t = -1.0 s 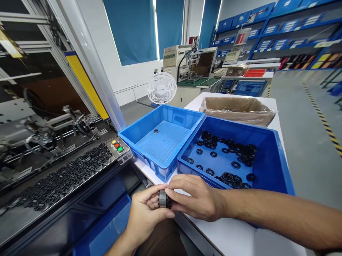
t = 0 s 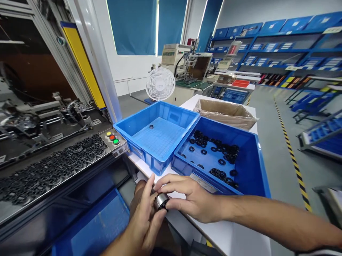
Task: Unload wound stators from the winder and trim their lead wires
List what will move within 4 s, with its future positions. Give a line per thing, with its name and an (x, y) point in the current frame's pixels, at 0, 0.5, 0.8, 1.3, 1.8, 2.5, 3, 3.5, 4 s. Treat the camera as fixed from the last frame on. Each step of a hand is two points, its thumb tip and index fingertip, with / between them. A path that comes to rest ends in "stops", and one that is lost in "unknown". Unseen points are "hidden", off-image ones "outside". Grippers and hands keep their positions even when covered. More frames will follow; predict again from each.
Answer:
steel stator core: (161, 201) (156, 212) (156, 208) (158, 209) (194, 186) (167, 211) (148, 222) (147, 220) (146, 218)
left hand: (161, 209)/(148, 175) (156, 219)/(159, 198) (157, 213)/(159, 194) (160, 217)/(160, 199) (157, 209)/(148, 190) (157, 214)/(157, 194) (144, 228)/(147, 210) (150, 236)/(148, 207) (149, 231)/(148, 204)
right hand: (167, 207)/(155, 197) (162, 222)/(154, 204) (161, 211)/(155, 201) (166, 217)/(156, 197) (187, 192)/(188, 178) (170, 217)/(164, 203) (151, 229)/(147, 212) (151, 216)/(146, 214) (153, 213)/(149, 221)

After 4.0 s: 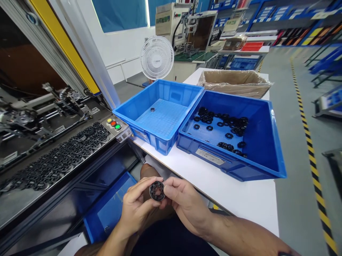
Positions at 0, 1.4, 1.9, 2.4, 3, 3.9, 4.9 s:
steel stator core: (157, 191) (23, 206) hidden hidden hidden hidden hidden
steel stator core: (152, 110) (152, 110) (152, 110) (152, 110) (158, 104) (147, 179) (150, 191)
black plastic insulator cap: hidden hidden hidden hidden hidden (183, 186) (152, 195)
left hand: (161, 201)/(157, 178) (37, 201)/(33, 196) unknown

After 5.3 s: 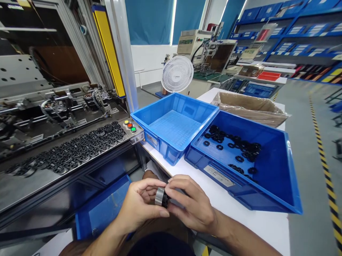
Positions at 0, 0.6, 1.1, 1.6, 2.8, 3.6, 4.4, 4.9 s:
steel stator core: (160, 197) (159, 199) (146, 179) (149, 185) (149, 200) (149, 203) (153, 198) (178, 175)
black plastic insulator cap: (166, 199) (165, 201) (145, 182) hidden hidden hidden hidden hidden
black plastic insulator cap: hidden hidden hidden hidden (153, 201) (153, 206) (156, 202) (181, 176)
left hand: (169, 217)/(165, 184) (170, 220)/(165, 188) (146, 179)/(149, 168) (155, 192)/(153, 173) (161, 216)/(154, 183) (160, 225)/(156, 189) (153, 206)/(141, 172) (154, 188)/(144, 167)
right hand: (169, 202)/(165, 190) (168, 209)/(164, 193) (216, 134)/(217, 132) (211, 138)/(215, 138) (159, 201)/(151, 196) (162, 210)/(153, 205) (163, 216)/(152, 182) (181, 179)/(177, 170)

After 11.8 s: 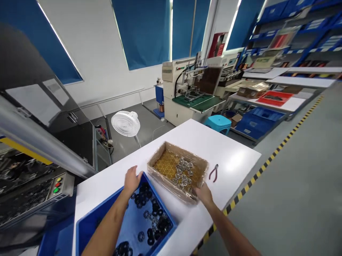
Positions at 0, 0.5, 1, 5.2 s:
plastic-lined cardboard box: hidden (170, 160) (140, 157) (90, 176)
left hand: (141, 170)/(138, 166) (145, 166)/(142, 165) (117, 169)/(114, 169) unknown

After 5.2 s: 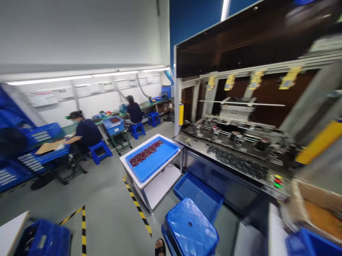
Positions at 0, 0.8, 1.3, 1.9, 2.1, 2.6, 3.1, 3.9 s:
wire cutters with black and yellow handles: hidden (189, 140) (189, 140) (189, 140) (189, 140) (189, 140) (190, 134) (193, 124)
blue plastic stool: (190, 228) (190, 228) (195, 200) (206, 174) hidden hidden hidden hidden

